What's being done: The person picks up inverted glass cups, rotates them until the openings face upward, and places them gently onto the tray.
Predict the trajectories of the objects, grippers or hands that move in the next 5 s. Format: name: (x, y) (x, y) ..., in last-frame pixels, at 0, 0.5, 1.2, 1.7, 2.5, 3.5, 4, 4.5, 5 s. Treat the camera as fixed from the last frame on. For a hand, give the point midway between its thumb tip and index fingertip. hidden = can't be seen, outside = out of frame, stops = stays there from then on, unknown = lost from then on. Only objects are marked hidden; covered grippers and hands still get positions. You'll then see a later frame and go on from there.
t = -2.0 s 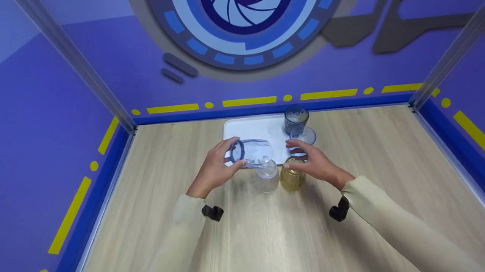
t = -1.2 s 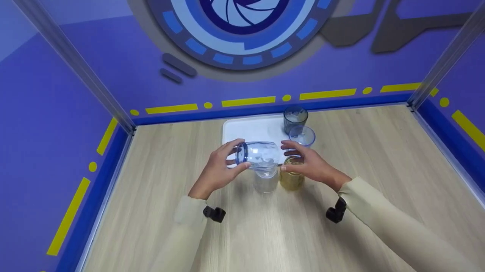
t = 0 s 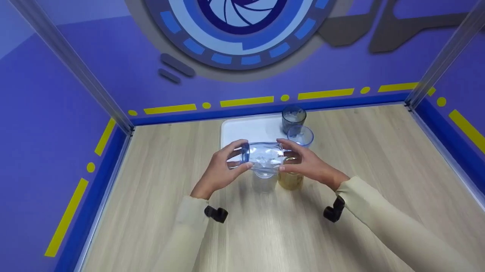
light blue glass cup: (263, 156) (266, 156) (268, 155) (270, 154) (282, 145) (293, 137) stops
left hand: (253, 155) (255, 156) (256, 155) (258, 154) (260, 156) (264, 164) (268, 168) (271, 171) (273, 171)
right hand: (280, 156) (279, 156) (281, 153) (284, 151) (297, 143) (309, 136) stops

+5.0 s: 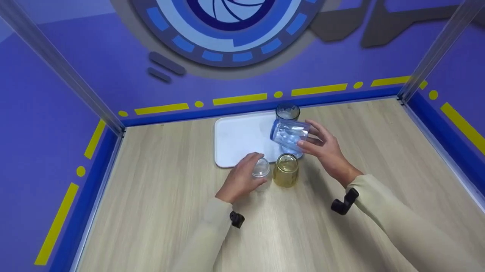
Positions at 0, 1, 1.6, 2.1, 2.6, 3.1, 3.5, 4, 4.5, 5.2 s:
light blue glass cup: (290, 134) (289, 134) (289, 135) (287, 135) (283, 135) (282, 136) (284, 134) (283, 134) (281, 132) (277, 131)
clear colorless glass cup: (260, 174) (256, 176) (250, 181) (243, 182) (235, 184) (231, 184) stops
left hand: (268, 170) (263, 173) (256, 175) (249, 176) (241, 177) (236, 178) (235, 179) (235, 180) (234, 182) (233, 184)
right hand: (305, 133) (304, 133) (303, 133) (301, 134) (295, 135) (293, 134) (295, 134) (293, 132) (290, 131) (282, 131)

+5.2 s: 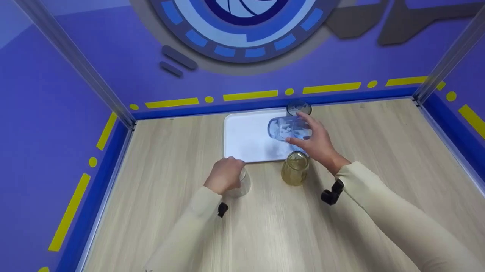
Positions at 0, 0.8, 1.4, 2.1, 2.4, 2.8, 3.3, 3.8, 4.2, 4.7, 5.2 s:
light blue glass cup: (288, 128) (285, 126) (282, 124) (280, 122) (279, 122) (278, 121) (277, 121) (276, 120) (274, 121) stops
right hand: (293, 129) (288, 125) (285, 124) (282, 121) (281, 121) (280, 121) (278, 121) (277, 120) (275, 121) (272, 122) (271, 124)

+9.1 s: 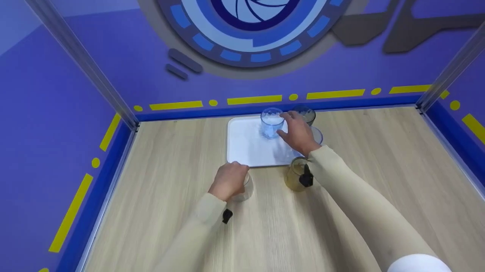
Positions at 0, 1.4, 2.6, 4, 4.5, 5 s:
right hand: (281, 126) (283, 138) (292, 145) (295, 162) (292, 166) (290, 168)

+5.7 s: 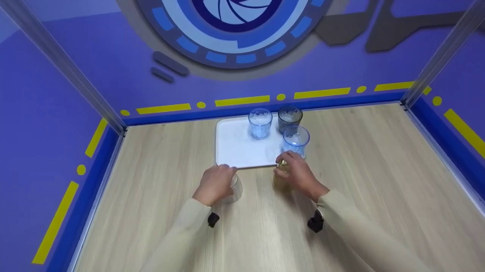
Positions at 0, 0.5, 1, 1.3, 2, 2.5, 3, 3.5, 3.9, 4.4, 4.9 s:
clear colorless glass cup: (233, 187) (233, 188) (233, 186) (234, 185) (236, 182) (237, 180) (237, 179) stops
left hand: (235, 185) (236, 185) (235, 182) (235, 181) (237, 178) (237, 177) (237, 176) stops

